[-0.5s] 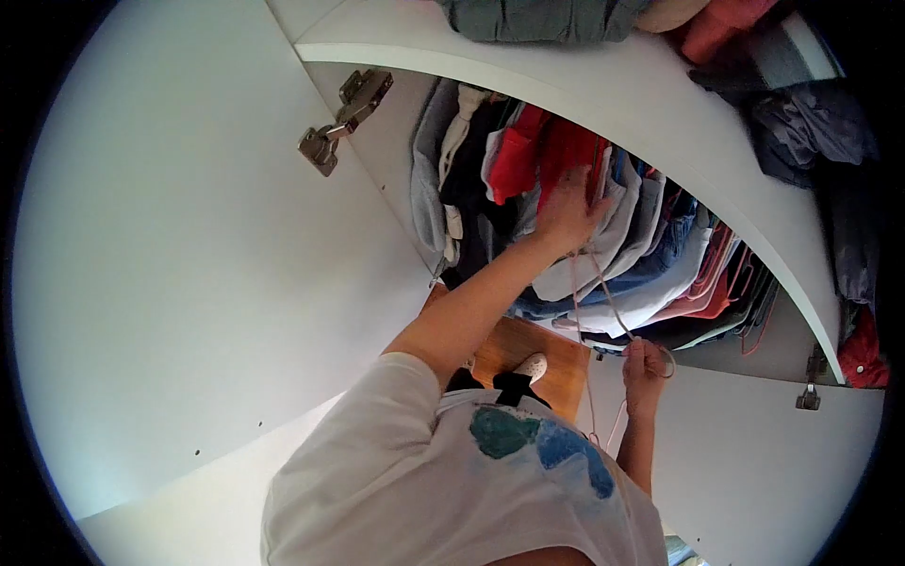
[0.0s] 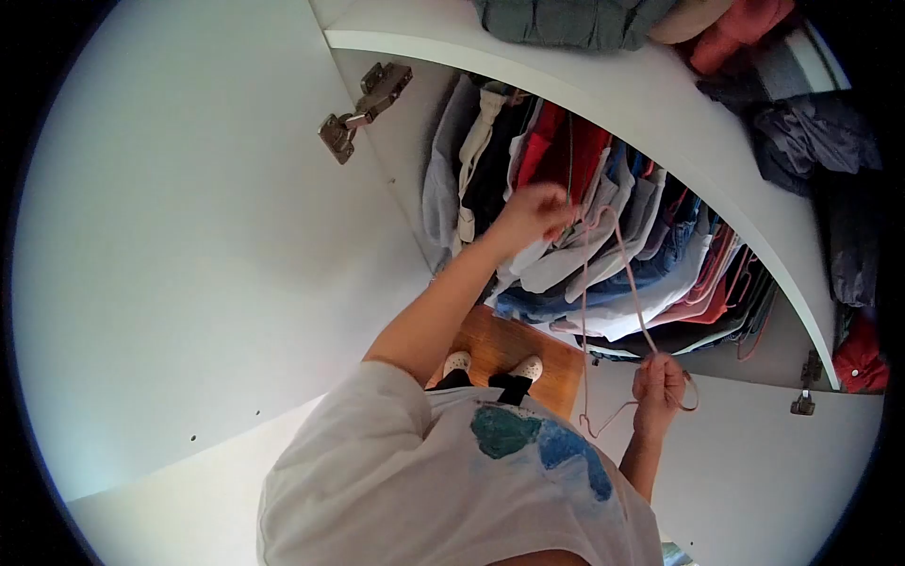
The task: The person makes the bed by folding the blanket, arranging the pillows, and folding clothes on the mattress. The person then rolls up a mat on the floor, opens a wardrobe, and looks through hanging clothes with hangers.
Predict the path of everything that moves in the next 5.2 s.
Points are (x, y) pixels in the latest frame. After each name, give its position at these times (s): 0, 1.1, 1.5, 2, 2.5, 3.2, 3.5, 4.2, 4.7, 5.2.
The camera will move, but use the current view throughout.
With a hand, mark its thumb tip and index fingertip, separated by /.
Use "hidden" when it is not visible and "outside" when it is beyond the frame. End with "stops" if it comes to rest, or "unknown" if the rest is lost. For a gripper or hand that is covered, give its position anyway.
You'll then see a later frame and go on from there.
pink wire hanger: (617, 318) (596, 340) (613, 419) (604, 415) (557, 370) (565, 378) (571, 381) (571, 383) (561, 376) (568, 374)
green wire hanger: (568, 184) (581, 338) (614, 419) (605, 415) (560, 371) (567, 379) (572, 381) (573, 384) (562, 376) (569, 374)
red shirt: (568, 153) (568, 153) (568, 153) (559, 165) (473, 142) (497, 144) stops
light gray shirt: (573, 243) (573, 243) (573, 243) (573, 243) (573, 243) (573, 243) (552, 231) (493, 190) (494, 227) (494, 227)
dark gray shirt: hidden hidden (581, 238) (581, 238) (581, 238) (581, 238) (581, 238) (581, 238) (536, 204) (538, 196)
white T-shirt: (626, 238) (626, 238) (626, 238) (626, 238) (626, 238) (626, 238) (626, 238) (626, 238) (626, 238) (598, 263)
left hand: (577, 217)/(565, 225) (527, 424)/(525, 413) (544, 329)/(549, 319) (597, 161)/(591, 129) (535, 117)/(533, 104) (524, 130)/(525, 113) (613, 160)/(610, 140) (573, 134)/(570, 115) (577, 134)/(570, 112) (646, 194)/(652, 172)
right hand: (658, 356)/(646, 368) (590, 384)/(590, 386) (603, 458)/(607, 461) (591, 459)/(593, 463) (561, 414)/(564, 418) stops

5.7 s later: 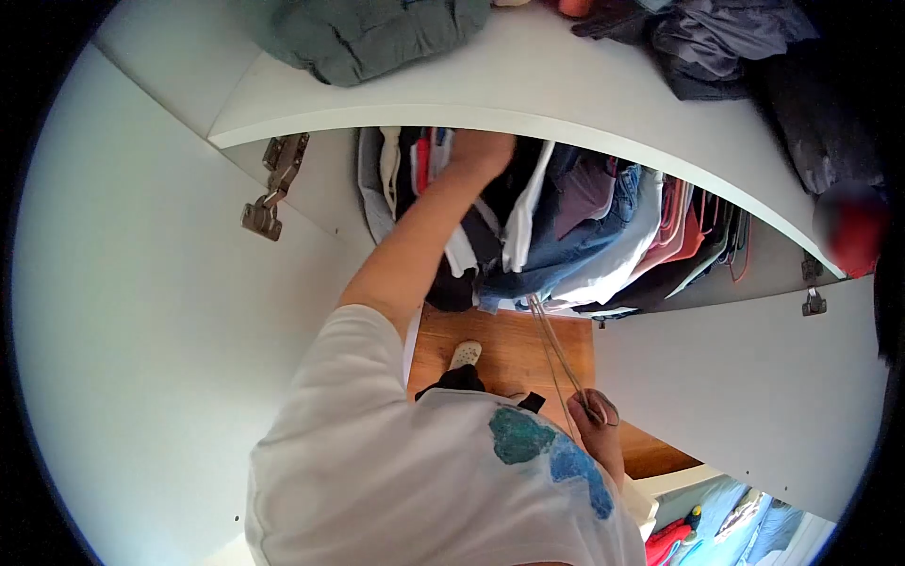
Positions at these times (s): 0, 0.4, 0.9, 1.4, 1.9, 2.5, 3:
pink wire hanger: (560, 364) (579, 372) (568, 361) (588, 369) (610, 379) (605, 373) (600, 363)
green wire hanger: (561, 364) (580, 373) (570, 361) (589, 372) (609, 382) (605, 376) (600, 366)
dark gray shirt: (484, 226) (459, 226) (470, 246) hidden hidden hidden hidden
white T-shirt: (526, 209) (526, 209) (508, 202) (547, 221) (565, 221) stops
left hand: (509, 119)/(509, 104) (489, 120)/(484, 102) (498, 134)/(492, 117) (615, 125)/(592, 82) (522, 57)/(502, 37) (574, 67)/(575, 51) (618, 145)/(611, 123)
right hand: (572, 403)/(576, 405) (584, 411)/(587, 413) (576, 402)/(577, 402) (586, 411)/(587, 413) (601, 413)/(599, 419) (598, 407)/(596, 412) (594, 398)/(594, 398)

